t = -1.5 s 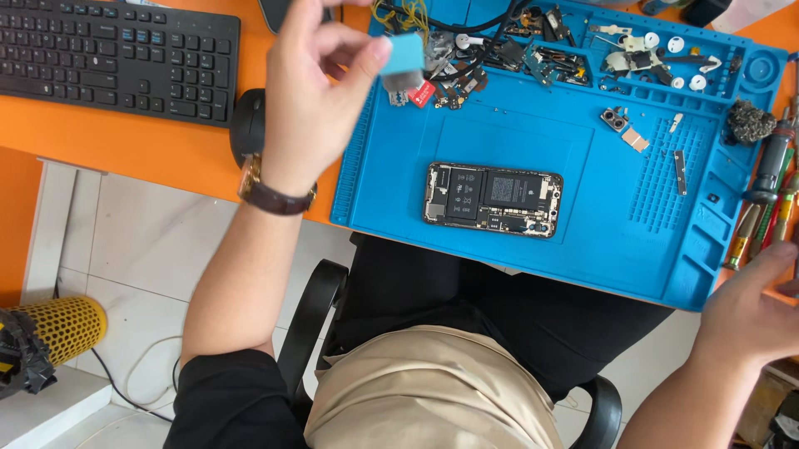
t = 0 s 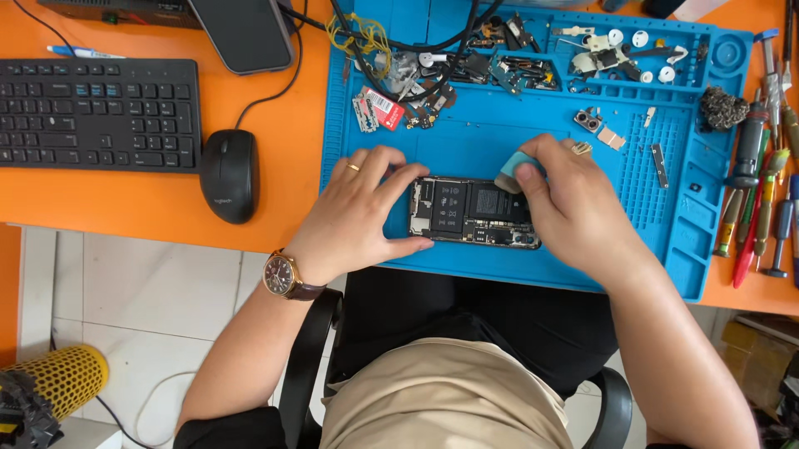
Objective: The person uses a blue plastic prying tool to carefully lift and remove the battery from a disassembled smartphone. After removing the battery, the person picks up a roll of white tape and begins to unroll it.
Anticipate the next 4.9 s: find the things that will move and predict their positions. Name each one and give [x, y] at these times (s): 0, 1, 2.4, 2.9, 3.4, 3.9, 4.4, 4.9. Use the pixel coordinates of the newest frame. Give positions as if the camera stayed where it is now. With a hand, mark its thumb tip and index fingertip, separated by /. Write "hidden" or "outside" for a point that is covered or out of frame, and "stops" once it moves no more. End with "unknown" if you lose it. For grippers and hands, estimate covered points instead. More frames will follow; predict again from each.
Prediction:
opened smartphone with exposed battery: [476, 213] [510, 225] [462, 213] [447, 220] [432, 221] stops
light blue prying tool: [514, 172] [571, 153] [547, 233] stops
translucent squeeze bottle with white cap: hidden hidden hidden hidden [511, 258] [499, 245] [503, 249] [509, 248]
left hand: [431, 248]/[424, 178] [412, 195]/[427, 156] [396, 189]/[472, 156] [382, 200]/[445, 167] [361, 210]/[437, 168] [362, 218]/[434, 163] [362, 216]/[440, 166] [363, 215]/[446, 165]
right hand: [520, 176]/[512, 180] [579, 167]/[570, 156] [577, 233]/[589, 204] [721, 24]/[714, 56] [482, 274]/[513, 226] [472, 257]/[507, 214] [473, 264]/[514, 215] [482, 262]/[518, 209]

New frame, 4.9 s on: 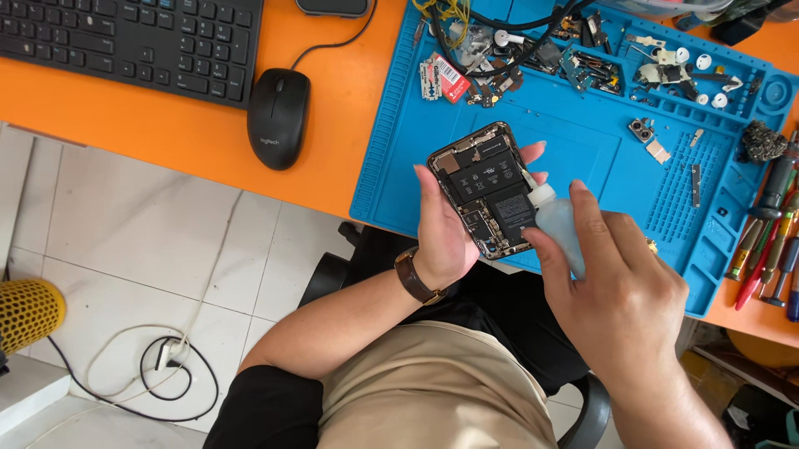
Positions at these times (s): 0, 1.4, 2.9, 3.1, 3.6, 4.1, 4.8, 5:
opened smartphone with exposed battery: [487, 191] [492, 186] [502, 196] [501, 193] [501, 199] [504, 197] stops
light blue prying tool: [579, 228] [579, 228] [569, 225] [571, 222] [614, 247] [591, 212] [568, 213] [566, 211]
left hand: [417, 171]/[507, 138] [417, 165]/[499, 137] [433, 162]/[528, 134] [430, 158]/[525, 130] [426, 169]/[519, 146] [428, 171]/[520, 149] stops
right hand: [530, 237]/[578, 190] outside [570, 237]/[570, 213] [571, 235]/[574, 212] [606, 249]/[607, 245] [575, 218]/[588, 212] [557, 216]/[566, 213] [551, 216]/[565, 213]

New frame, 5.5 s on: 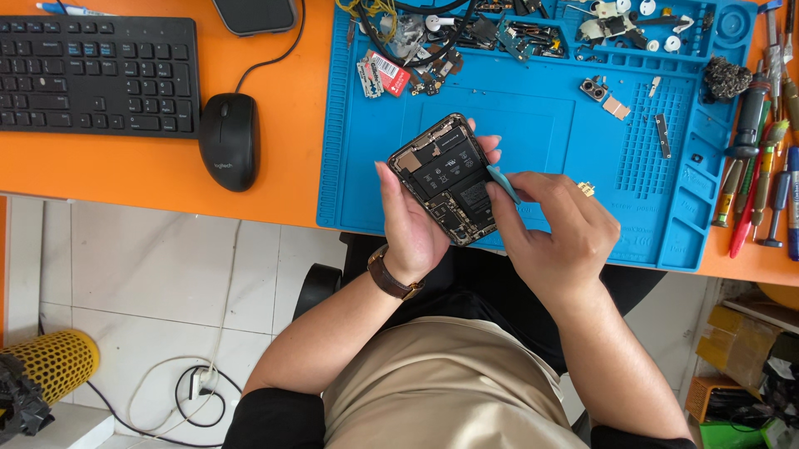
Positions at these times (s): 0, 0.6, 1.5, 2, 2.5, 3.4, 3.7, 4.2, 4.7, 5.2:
light blue prying tool: [501, 181] [503, 169] [520, 164] [523, 166] [515, 187] [514, 199] [507, 196] [523, 195] stops
left hand: [378, 169]/[468, 132] [378, 168]/[469, 133] [391, 166]/[482, 141] [394, 171]/[440, 139] [390, 167]/[476, 127] [389, 167]/[468, 130] [392, 170]/[466, 130] [386, 163]/[468, 130] [388, 159]/[475, 133] [391, 156]/[475, 130]
right hand: [497, 184]/[511, 193] [497, 172]/[516, 187] [511, 177]/[511, 165] [517, 177]/[510, 180] [510, 190]/[521, 200] [511, 198]/[523, 211] [505, 197]/[516, 208] [516, 202]/[526, 188] [514, 205]/[516, 206] [515, 201]/[525, 219]

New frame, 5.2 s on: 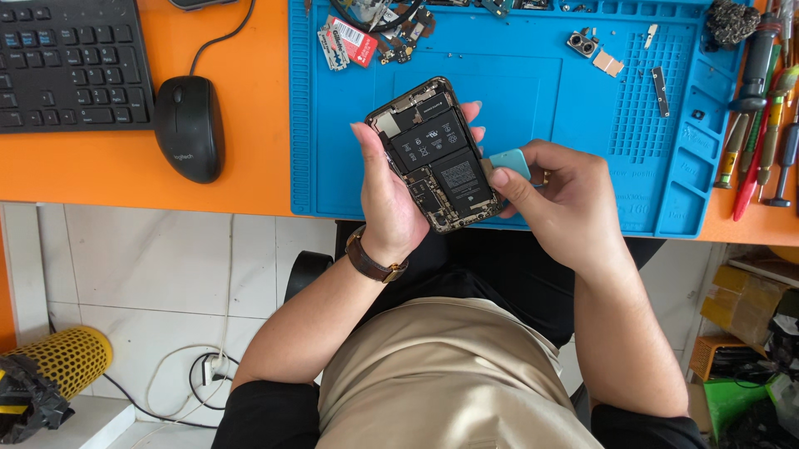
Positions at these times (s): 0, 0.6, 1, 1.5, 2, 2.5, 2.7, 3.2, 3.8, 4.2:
light blue prying tool: [504, 166] [504, 182] [492, 186] [505, 178] [503, 176] [502, 175] stops
right hand: [494, 176]/[507, 195] [503, 195]/[511, 192] [489, 197]/[505, 200] [503, 188]/[495, 201] [502, 186]/[501, 212] [499, 187]/[500, 212] [499, 185]/[496, 210] [500, 184]/[498, 211] [495, 175]/[511, 190] [504, 175]/[523, 198]

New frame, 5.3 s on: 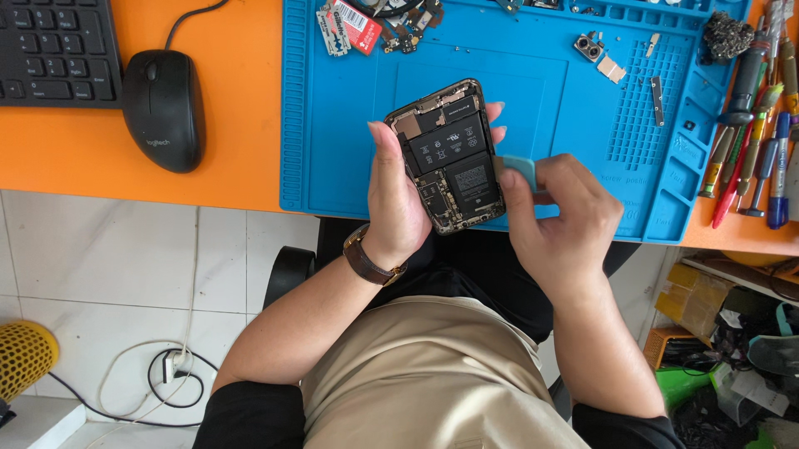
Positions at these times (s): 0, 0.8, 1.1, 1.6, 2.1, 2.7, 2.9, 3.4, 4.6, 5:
opened smartphone with exposed battery: [446, 156] [443, 156] [444, 155] [442, 156] [442, 156] [440, 156] [439, 156] [440, 157] [439, 217] [448, 219]
light blue prying tool: [516, 170] [517, 183] [519, 182] [517, 181] [519, 182] [519, 189] [518, 188] [514, 188] [509, 252] [504, 256]
left hand: [375, 132]/[471, 99] [369, 129]/[466, 97] [370, 128]/[466, 97] [367, 127]/[465, 97] [365, 127]/[463, 96] [364, 126]/[462, 96] [362, 125]/[464, 98] [366, 124]/[464, 100] [355, 166]/[471, 146] [369, 170]/[478, 155]
right hand: [514, 176]/[529, 202] [511, 191]/[528, 206] [512, 192]/[506, 178] [511, 192]/[502, 201] [511, 191]/[503, 198] [511, 199]/[522, 192] [510, 198]/[519, 197] [508, 198]/[520, 201] [518, 249]/[512, 264] [510, 261]/[511, 280]

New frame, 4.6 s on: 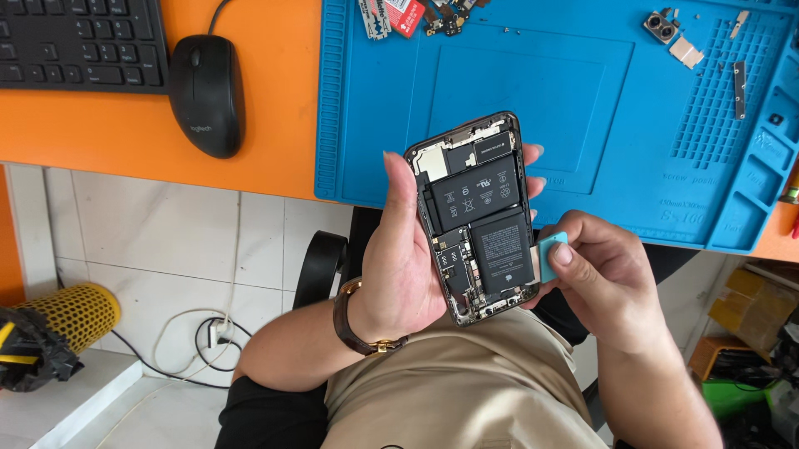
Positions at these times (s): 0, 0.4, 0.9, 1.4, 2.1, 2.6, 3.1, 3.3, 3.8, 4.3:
opened smartphone with exposed battery: [474, 218] [484, 221] [493, 224] [492, 224] [497, 230] [525, 246] [521, 240] [505, 238] stops
light blue prying tool: [548, 257] [542, 260] [541, 260] [548, 266] [606, 257] [578, 229] [567, 232] [569, 225] [580, 222] [579, 221]
left hand: [388, 162]/[514, 142] [402, 168]/[520, 153] [414, 171]/[526, 157] [406, 168]/[525, 156] [421, 173]/[528, 160] [466, 195]/[551, 182] [466, 195]/[549, 178] [448, 191]/[536, 174] [451, 174]/[540, 175] [451, 174]/[549, 182]
right hand: [559, 255]/[551, 269] [549, 267]/[549, 285] [550, 263]/[540, 302] [555, 268]/[546, 302] [621, 263]/[605, 288] [585, 239]/[600, 273] [568, 244]/[590, 274] [571, 236]/[563, 255] [582, 230]/[564, 260] [578, 229]/[564, 261]

